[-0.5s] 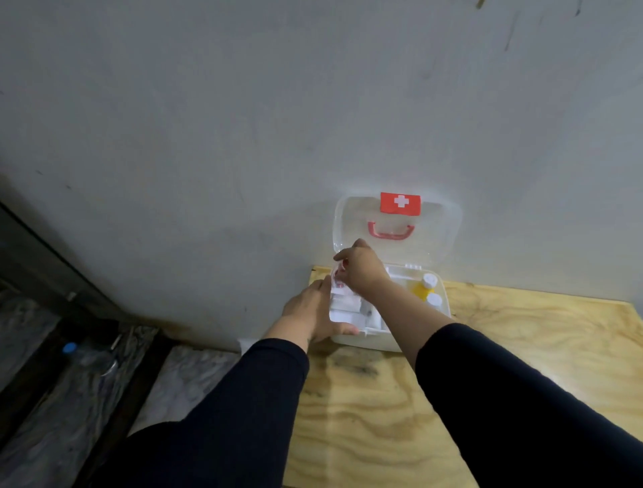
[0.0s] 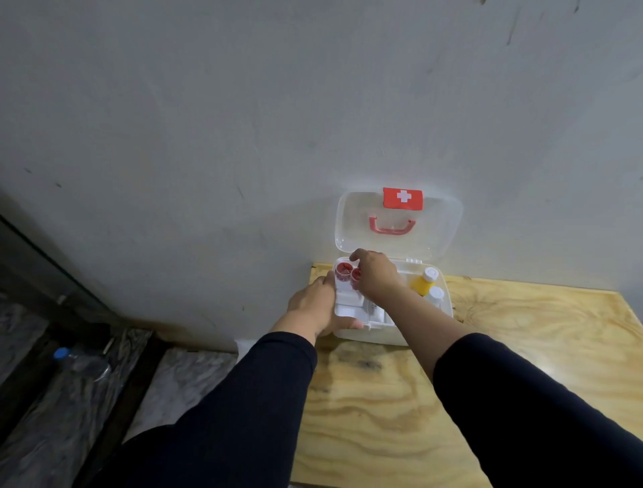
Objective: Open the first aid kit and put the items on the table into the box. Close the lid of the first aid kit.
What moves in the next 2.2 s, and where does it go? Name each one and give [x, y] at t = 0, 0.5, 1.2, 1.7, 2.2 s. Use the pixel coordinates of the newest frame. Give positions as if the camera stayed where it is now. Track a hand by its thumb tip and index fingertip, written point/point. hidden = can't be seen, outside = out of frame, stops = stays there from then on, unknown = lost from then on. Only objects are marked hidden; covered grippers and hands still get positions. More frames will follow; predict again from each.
clear first aid kit lid with red handle: [397, 224] [397, 224] [393, 223] [395, 277] [389, 291]
left hand: [364, 323]/[340, 274] [365, 323]/[343, 277] [363, 198]/[342, 186] [369, 278]/[344, 252] [387, 315]/[375, 270]
right hand: [360, 275]/[353, 255] [353, 285]/[353, 254] [421, 203]/[413, 186] [423, 321]/[411, 289] [398, 327]/[411, 285]

